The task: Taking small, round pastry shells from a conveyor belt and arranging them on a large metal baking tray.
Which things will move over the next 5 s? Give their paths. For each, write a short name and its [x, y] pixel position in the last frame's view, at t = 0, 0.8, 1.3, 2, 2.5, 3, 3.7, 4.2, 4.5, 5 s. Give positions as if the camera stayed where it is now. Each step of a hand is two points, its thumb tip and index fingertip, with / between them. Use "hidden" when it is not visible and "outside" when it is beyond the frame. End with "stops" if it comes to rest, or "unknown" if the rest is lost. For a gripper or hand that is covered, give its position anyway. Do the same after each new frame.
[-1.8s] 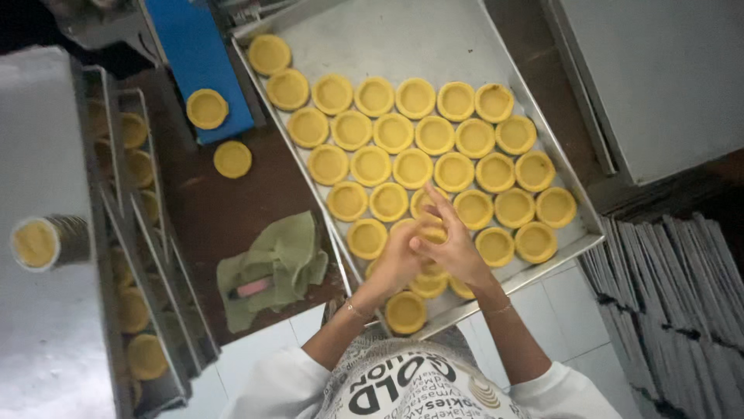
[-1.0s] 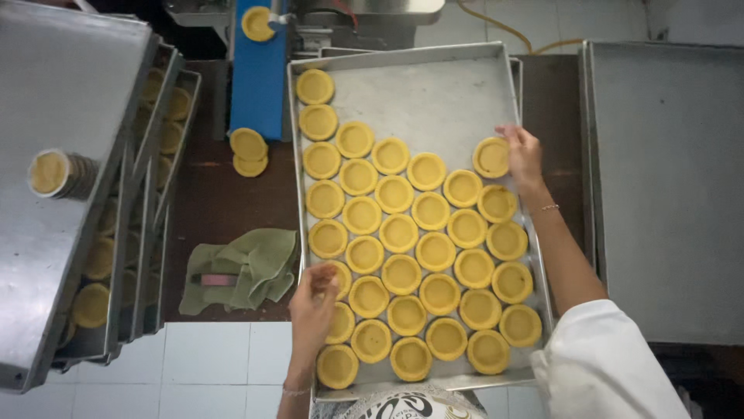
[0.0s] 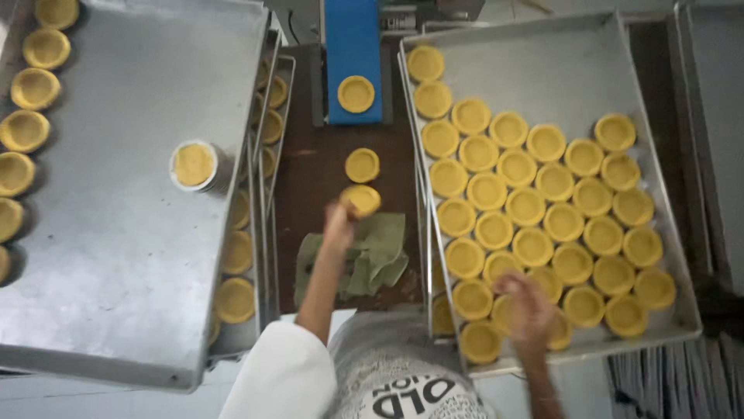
round yellow pastry shell: [360, 201] [504, 310] [595, 252] [489, 70] [465, 77] stops
round yellow pastry shell: [363, 165] [363, 165] [363, 165] [363, 165] [363, 165] [396, 220] [497, 273] [567, 269] [531, 103] [499, 89]
left hand: [356, 204]/[357, 195] [488, 299]/[486, 281] [546, 261]/[542, 235] [432, 258]/[413, 247] [345, 194]/[323, 190] [400, 213]/[392, 204] [485, 282]/[490, 251] [570, 265]/[553, 231] [461, 253]/[455, 246] [396, 273]/[395, 267]
right hand: [515, 286]/[509, 275] [449, 302]/[502, 247] [531, 267]/[542, 214] [502, 35]/[492, 40] [443, 131]/[449, 107] [401, 275]/[429, 234] [462, 287]/[504, 234] [533, 234]/[522, 219] [547, 78]/[533, 77] [498, 62]/[488, 56]

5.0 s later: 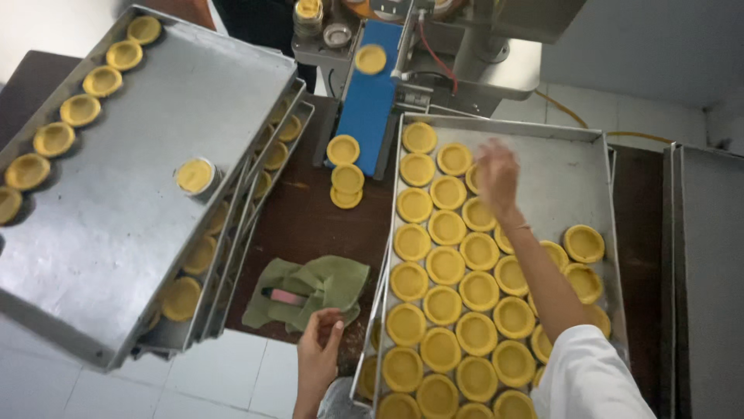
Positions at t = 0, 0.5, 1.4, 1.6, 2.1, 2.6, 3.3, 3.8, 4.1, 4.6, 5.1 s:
round yellow pastry shell: [345, 196] [345, 196] [345, 196] [345, 196] [345, 196] [345, 196] [351, 251] [365, 300] [374, 318] [447, 363] [556, 214]
round yellow pastry shell: [346, 178] [346, 178] [365, 294] [388, 341] [474, 336] [499, 319] [510, 198] stops
left hand: [336, 319]/[339, 314] [296, 275]/[300, 271] [366, 283]/[375, 283] [405, 377]/[422, 330] [485, 345]/[480, 312] [495, 313]/[479, 278] [354, 244]/[335, 237] [385, 307]/[384, 292] [389, 335]/[391, 302] [444, 374]/[456, 354] [429, 293]/[430, 285]
right hand: [483, 154]/[479, 147] [457, 188]/[471, 171] [349, 341]/[398, 316] [394, 323]/[475, 298] [448, 354]/[490, 299] [519, 286]/[491, 271] [481, 232]/[493, 209] [348, 306]/[392, 283] [353, 334]/[410, 302] [439, 346]/[448, 317] [573, 198]/[564, 194]

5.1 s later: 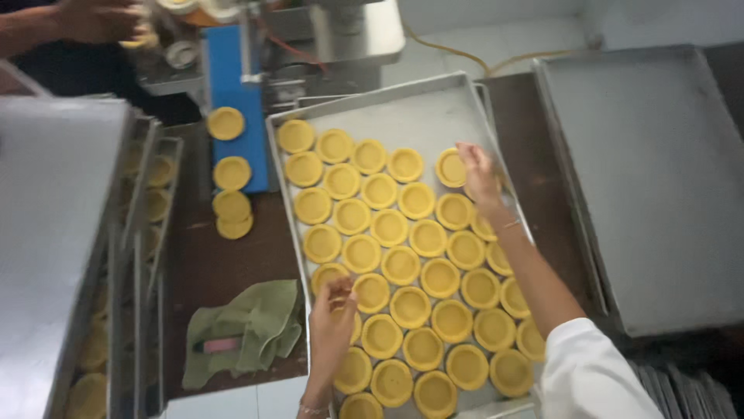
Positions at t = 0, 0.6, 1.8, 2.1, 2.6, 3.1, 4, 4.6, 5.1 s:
round yellow pastry shell: [453, 168] [442, 179] stops
round yellow pastry shell: [235, 225] [235, 238] [250, 266] [250, 266] [250, 266] [250, 266] [288, 389] [336, 353] [379, 112]
round yellow pastry shell: [231, 206] [233, 221] [306, 356] [383, 320] [469, 158] stops
left hand: [353, 291]/[353, 283] [234, 233]/[214, 236] [320, 356]/[331, 324] [401, 318]/[398, 297] [333, 307]/[328, 296] [238, 264]/[217, 272] outside/[296, 391] [340, 358]/[354, 346] [274, 314]/[272, 310]
right hand: [463, 147]/[457, 145] [419, 266]/[423, 241] [290, 365]/[337, 306] [348, 336]/[364, 283] [482, 131]/[472, 134] [458, 179]/[464, 165] [270, 377]/[335, 324] [305, 342]/[305, 310] [389, 83]/[388, 86]

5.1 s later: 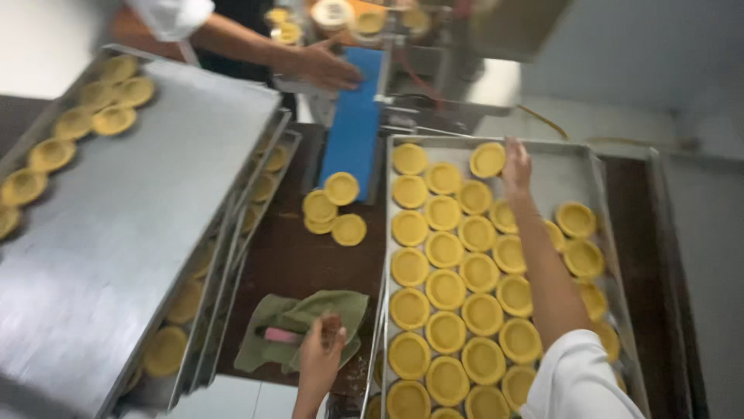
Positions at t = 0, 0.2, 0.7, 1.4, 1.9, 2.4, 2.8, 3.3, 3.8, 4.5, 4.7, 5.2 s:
round yellow pastry shell: [488, 159] [476, 164] [475, 171] stops
round yellow pastry shell: [349, 229] [349, 229] [349, 240] outside outside [485, 322] [506, 186] stops
round yellow pastry shell: [319, 222] [319, 222] [319, 222] [319, 222] [319, 222] [319, 222] [319, 222] [325, 238] [331, 304] [331, 304] [331, 304] [325, 301]
round yellow pastry shell: [320, 206] [320, 206] [320, 206] [320, 206] [320, 206] [320, 206] [320, 206] [323, 221] [326, 366] outside [391, 418] [548, 205]
left hand: [343, 323]/[337, 317] [328, 327]/[327, 318] [356, 251]/[336, 248] outside/[327, 394] outside/[383, 407] [415, 301]/[410, 278] [341, 296]/[338, 290] [325, 240]/[306, 238] [334, 364]/[341, 346] outside/[367, 397] outside/[409, 404] [323, 291]/[306, 275]
right hand: [511, 137]/[505, 138] [491, 158]/[492, 147] [458, 339]/[465, 306] outside/[349, 376] outside/[392, 370] [474, 334]/[481, 288] [530, 168]/[525, 169] [494, 275]/[494, 257] [346, 414]/[376, 382] outside/[376, 378] [374, 401]/[393, 364] [562, 182]/[559, 184]

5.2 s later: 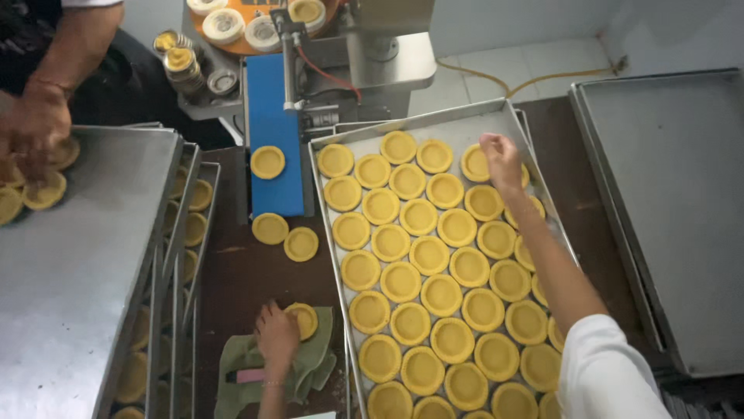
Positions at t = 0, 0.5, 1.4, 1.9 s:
round yellow pastry shell: [299, 321] [306, 323] outside outside
round yellow pastry shell: [478, 163] [468, 177] stops
left hand: [293, 312]/[272, 302] [303, 321]/[298, 308] outside [404, 415]/[398, 377]
right hand: [484, 137]/[483, 139] [449, 221]/[456, 188] outside/[352, 418] [400, 385]/[383, 385]

